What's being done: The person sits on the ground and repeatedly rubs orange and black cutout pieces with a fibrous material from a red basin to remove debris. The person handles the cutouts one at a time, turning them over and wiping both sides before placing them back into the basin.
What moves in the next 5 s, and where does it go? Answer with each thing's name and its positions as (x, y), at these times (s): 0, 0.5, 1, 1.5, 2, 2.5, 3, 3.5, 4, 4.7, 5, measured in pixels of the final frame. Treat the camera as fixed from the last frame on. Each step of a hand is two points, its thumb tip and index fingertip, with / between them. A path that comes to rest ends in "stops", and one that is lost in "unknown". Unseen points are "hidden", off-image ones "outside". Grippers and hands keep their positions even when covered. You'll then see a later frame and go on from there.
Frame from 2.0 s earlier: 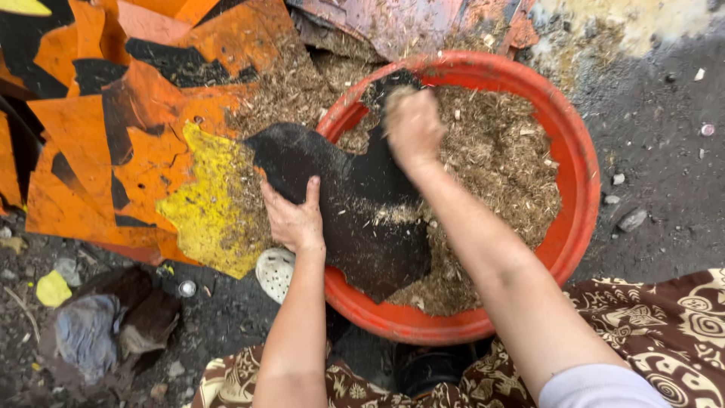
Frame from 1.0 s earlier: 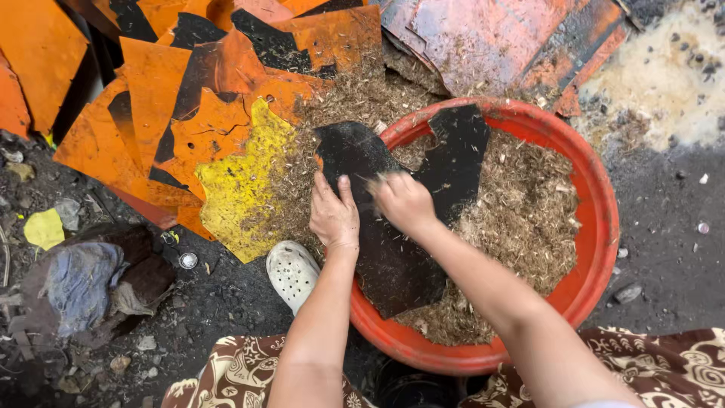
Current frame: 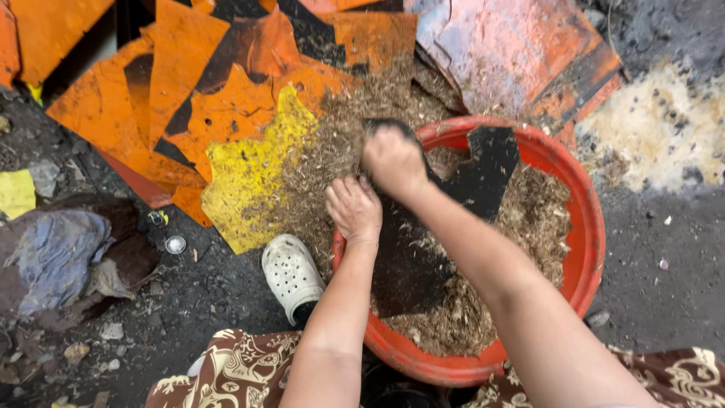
jagged black sheet with grey-orange reverse: (428, 215) (429, 217) (430, 255) (506, 323) outside (544, 244) outside (514, 232) (658, 299) outside outside
brown fibrous sawdust: (379, 142) (492, 212) (483, 356) stops
left hand: (363, 175)/(355, 179) (367, 183)/(356, 186) (374, 219)/(370, 216) (499, 300)/(497, 279) outside (407, 294)/(390, 267) (434, 299)/(421, 259) (355, 236)/(346, 213) (407, 217)/(405, 200) (441, 244)/(437, 228) (468, 262)/(466, 241)
right hand: (379, 141)/(385, 136) (473, 212)/(484, 208) (521, 216)/(521, 198) (693, 352)/(627, 313) outside (525, 285)/(528, 260) (636, 332)/(661, 266) (494, 307)/(501, 284) (590, 400)/(612, 345) outside/(682, 349) (566, 384)/(589, 331)

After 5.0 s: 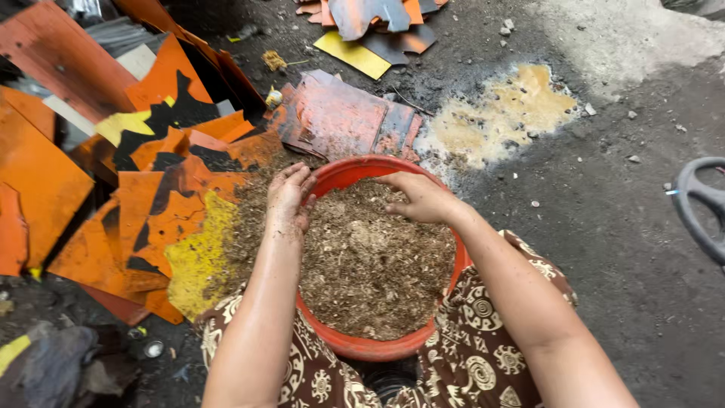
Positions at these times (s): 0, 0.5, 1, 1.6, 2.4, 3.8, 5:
broken orange sheet: (342, 121) (342, 121) (342, 121) (342, 121) (349, 88) (343, 156) (330, 184)
brown fibrous sawdust: (374, 261) (374, 261) (374, 261) (374, 261) (374, 261) (374, 261) (391, 238)
left hand: (304, 170)/(302, 165) (301, 159)/(305, 162) (316, 166)/(323, 165) (258, 168)/(265, 162) (204, 211)/(208, 192) (279, 177)/(279, 170) (295, 155)/(293, 151)
right hand: (388, 210)/(381, 177) (402, 203)/(385, 173) (384, 216)/(370, 198) (402, 145)/(407, 133) (339, 140)/(333, 118) (342, 215)/(337, 198) (382, 258)/(401, 239)

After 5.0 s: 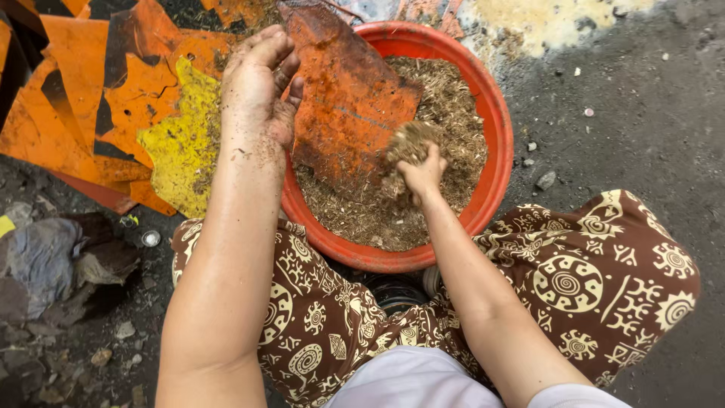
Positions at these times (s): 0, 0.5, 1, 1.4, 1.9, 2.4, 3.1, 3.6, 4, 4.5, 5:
broken orange sheet: (346, 102) (346, 102) (346, 102) (346, 102) (356, 9) (340, 7) outside (350, 25) (351, 26) (353, 32) (350, 35)
brown fibrous sawdust: (413, 147) (373, 129) (369, 161) (369, 161) (346, 91) (328, 70) (340, 41) (342, 49) (351, 52) stops
left hand: (278, 36)/(276, 28) (261, 38)/(259, 29) (246, 52)/(248, 46) (275, 98)/(255, 86) (376, 117)/(373, 85) (357, 98)/(357, 79) (340, 90)/(345, 67) (317, 105)/(304, 90) (300, 92)/(293, 92) (295, 96)/(287, 88) (200, 149)/(150, 151)
right hand: (400, 167)/(425, 142) (426, 103)/(431, 87) (380, 113)/(383, 100) (394, 122)/(407, 107) (346, 170)/(377, 120) (347, 174)/(381, 123) (350, 170)/(383, 120) (347, 170)/(382, 121) (348, 168)/(383, 118) (344, 174)/(376, 125) (343, 169)/(375, 121)

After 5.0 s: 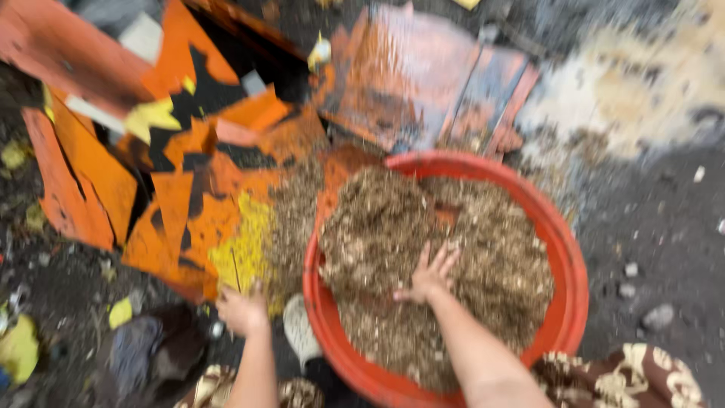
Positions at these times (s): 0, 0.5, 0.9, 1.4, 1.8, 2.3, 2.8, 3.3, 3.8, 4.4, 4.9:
broken orange sheet: (374, 221) (380, 199) (378, 203) (382, 200) (375, 202) (381, 208) (381, 203) (374, 203) (373, 205) (376, 212) (378, 209)
brown fibrous sawdust: (379, 227) (387, 189) (378, 184) (372, 138) (420, 176) (363, 171) (352, 155) (360, 144) (394, 165) (345, 181) (337, 154)
left hand: (263, 276)/(224, 280) (417, 210)/(403, 176) (377, 204)/(379, 189) (378, 154)/(376, 125) (421, 184)/(427, 163) (368, 184)/(381, 159) (379, 179)/(385, 154) (373, 154)/(366, 131) (398, 169)/(400, 144) (352, 192)/(353, 173) (341, 163)/(335, 139)
right hand: (393, 293)/(431, 238) (400, 285)/(435, 233) (402, 281)/(432, 232) (402, 278)/(431, 231) (404, 283)/(432, 238) (411, 285)/(433, 246) (409, 286)/(430, 247) (409, 288)/(430, 249) (412, 288)/(431, 250) (414, 293)/(429, 256) (407, 294)/(428, 256)

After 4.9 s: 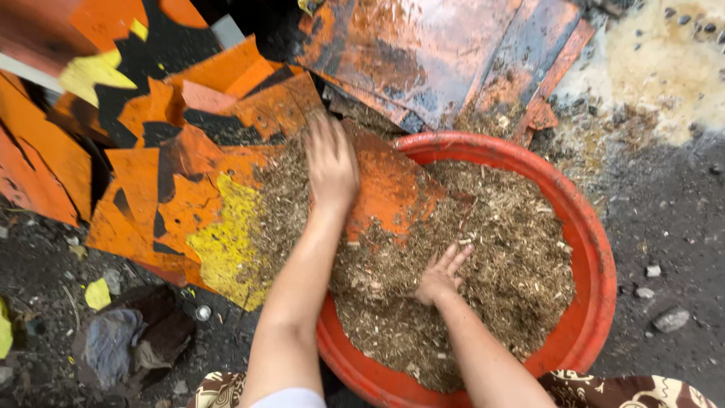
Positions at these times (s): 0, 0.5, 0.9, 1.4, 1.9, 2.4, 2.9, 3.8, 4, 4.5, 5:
broken orange sheet: (383, 204) (381, 197) (380, 201) (381, 205) (379, 205) (374, 193) (376, 197) (371, 173) (376, 182) (379, 196) (373, 202)
brown fibrous sawdust: (328, 159) (322, 129) (326, 127) (316, 144) (359, 140) (412, 182) (350, 258) (317, 178) (366, 246) (443, 227) (436, 226)
left hand: (340, 152)/(332, 123) (343, 122)/(326, 96) (354, 123)/(342, 97) (328, 121)/(307, 100) (373, 130)/(371, 99) (409, 182)/(417, 144) (373, 263)/(356, 228) (336, 188)/(327, 157) (371, 244)/(361, 219) (423, 217)/(425, 186) (409, 211)/(428, 182)
right hand: (412, 293)/(438, 251) (413, 296)/(437, 253) (414, 296)/(439, 253) (405, 294)/(435, 252) (413, 286)/(437, 245) (417, 288)/(434, 276) (417, 280)/(435, 260) (429, 280)/(442, 264) (420, 282)/(440, 267) (417, 286)/(440, 274) (428, 285)/(440, 274)

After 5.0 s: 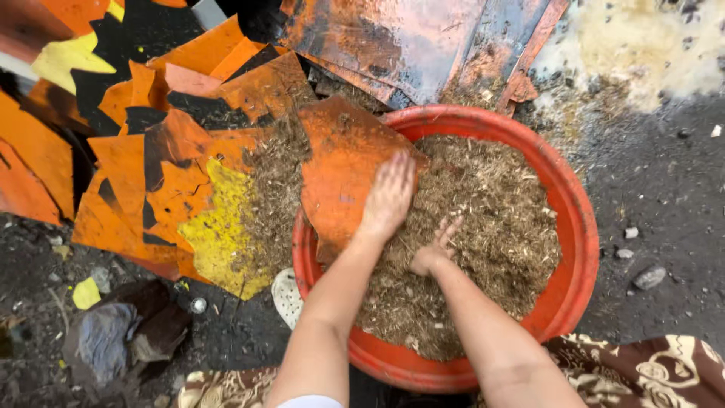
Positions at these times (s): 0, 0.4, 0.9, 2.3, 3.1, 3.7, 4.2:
broken orange sheet: (357, 176) (354, 194) stops
brown fibrous sawdust: (419, 198) (452, 252) (452, 252) (452, 252) (450, 243) (450, 248) (467, 250)
left hand: (393, 182)/(409, 152) (385, 285)/(395, 257) (373, 326)/(382, 296) (331, 358)/(344, 302) (321, 365)/(334, 305) (326, 371)/(338, 312) (330, 363)/(337, 310)
right hand: (414, 261)/(424, 251) (426, 279)/(432, 272) (439, 345)/(437, 316) (500, 267)/(532, 250) (500, 255)/(531, 249) (489, 267)/(517, 247) (496, 270)/(499, 256)

